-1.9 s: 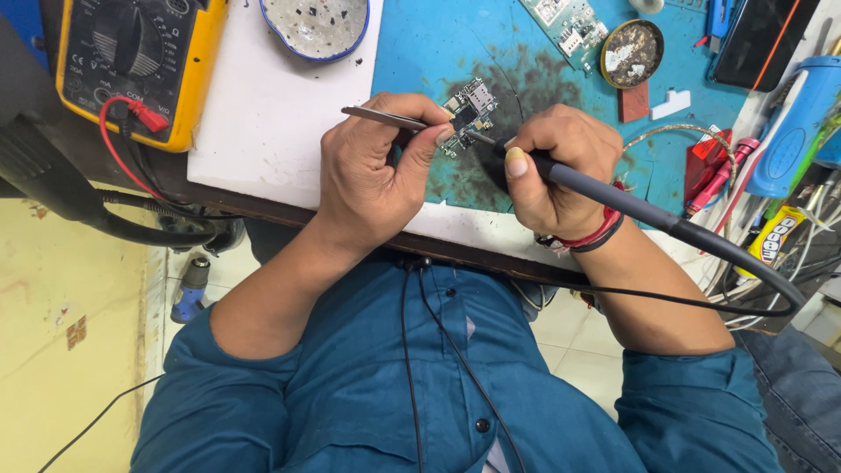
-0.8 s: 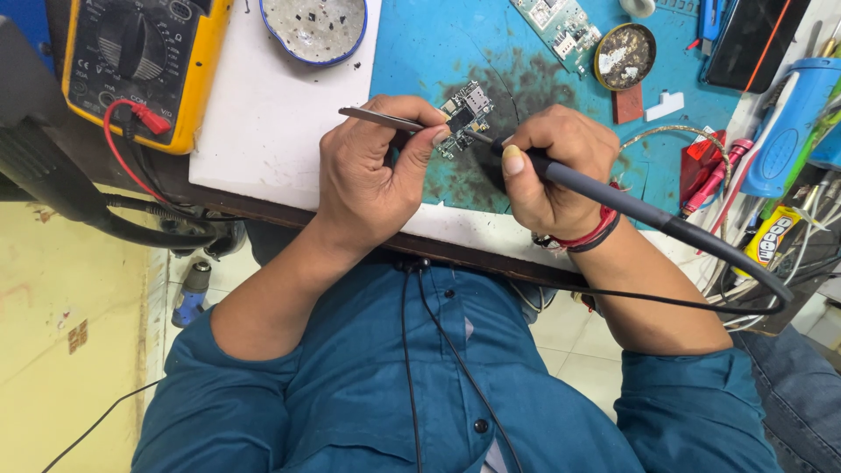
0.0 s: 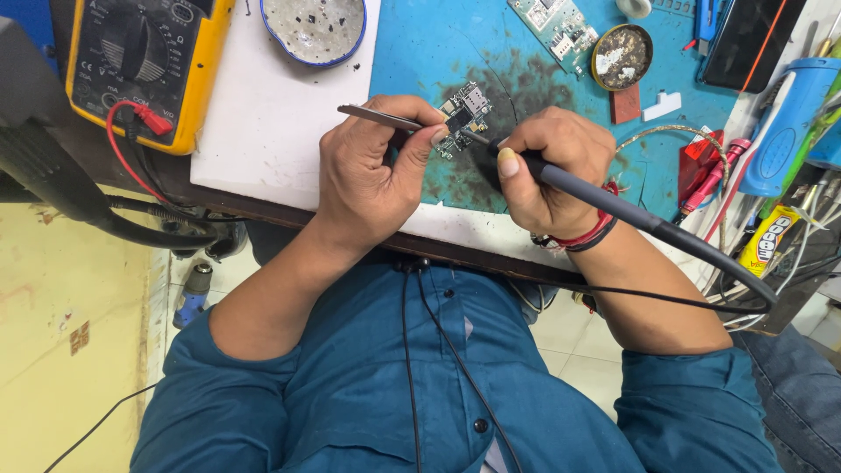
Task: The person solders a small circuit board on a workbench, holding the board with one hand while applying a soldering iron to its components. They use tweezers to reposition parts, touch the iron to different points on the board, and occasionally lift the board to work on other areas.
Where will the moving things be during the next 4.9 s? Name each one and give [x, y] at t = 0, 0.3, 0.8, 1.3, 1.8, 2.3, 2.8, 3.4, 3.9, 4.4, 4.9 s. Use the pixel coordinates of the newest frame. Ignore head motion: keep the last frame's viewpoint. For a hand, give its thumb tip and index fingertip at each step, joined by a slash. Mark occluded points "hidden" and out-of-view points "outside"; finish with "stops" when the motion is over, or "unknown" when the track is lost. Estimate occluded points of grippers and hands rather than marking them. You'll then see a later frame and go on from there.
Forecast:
grey soldering iron: [602, 198] [594, 202] [595, 204] [599, 203] [601, 203] [599, 203] [589, 210] [586, 214] [583, 215] [506, 164] [510, 144]
metal tweezers: [388, 118] [388, 118] [387, 118] [388, 118] [389, 118] [389, 119] [388, 118] [387, 117] [387, 119] [386, 109] [389, 80]
small circuit board with black chip: [461, 118] [460, 118] [460, 117] [462, 117] [463, 117] [462, 118] [460, 118] [459, 119] [459, 119] [458, 122] [492, 96]
left hand: [443, 127]/[435, 118] [443, 127]/[434, 118] [443, 126]/[435, 116] [443, 126]/[435, 116] [445, 126]/[437, 117] [443, 126]/[435, 116] [443, 127]/[434, 118] [442, 127]/[434, 118] [441, 127]/[433, 118] [437, 116]/[432, 108] [444, 85]/[434, 72]
right hand: [499, 148]/[515, 150] [497, 149]/[514, 150] [499, 149]/[516, 150] [500, 150]/[517, 149] [503, 152]/[518, 153] [503, 152]/[516, 153] [498, 153]/[514, 154] [498, 156]/[513, 157] [500, 158]/[513, 157] [485, 148]/[476, 105] [476, 123]/[517, 76]

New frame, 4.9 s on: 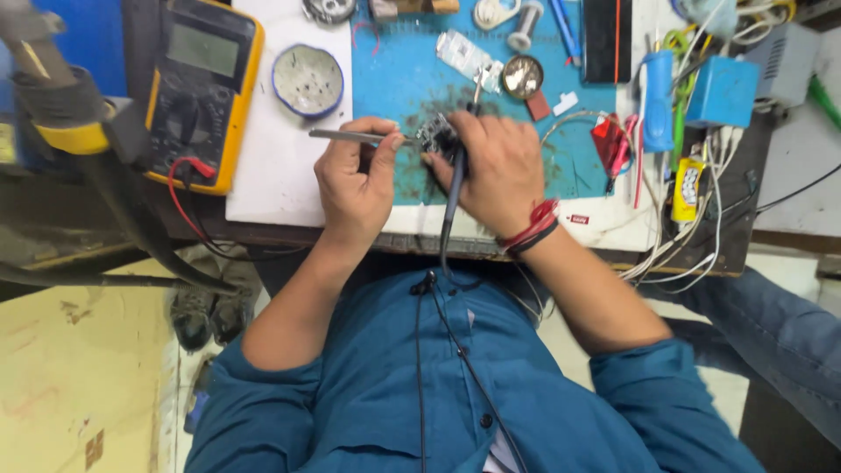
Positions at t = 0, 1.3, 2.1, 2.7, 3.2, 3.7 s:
grey soldering iron: [460, 168] [507, 187] [501, 223] [498, 224] stops
small circuit board with black chip: [438, 137] [432, 160] stops
left hand: [399, 133]/[390, 126] [398, 141]/[393, 135] stops
right hand: [431, 159]/[451, 119] [470, 166]/[483, 155] [459, 192]/[463, 191] [454, 193]/[460, 191] stops

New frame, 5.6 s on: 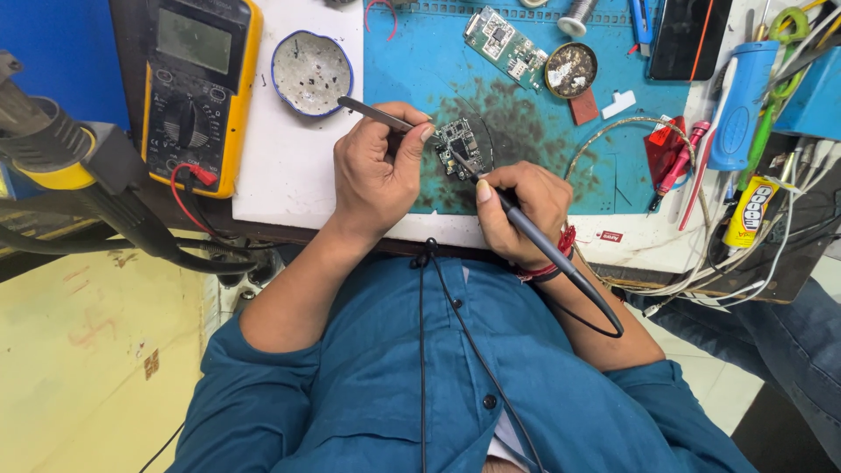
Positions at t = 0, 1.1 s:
grey soldering iron: [527, 226] [527, 192]
right hand: [484, 183]/[489, 183] [491, 163]/[515, 125]

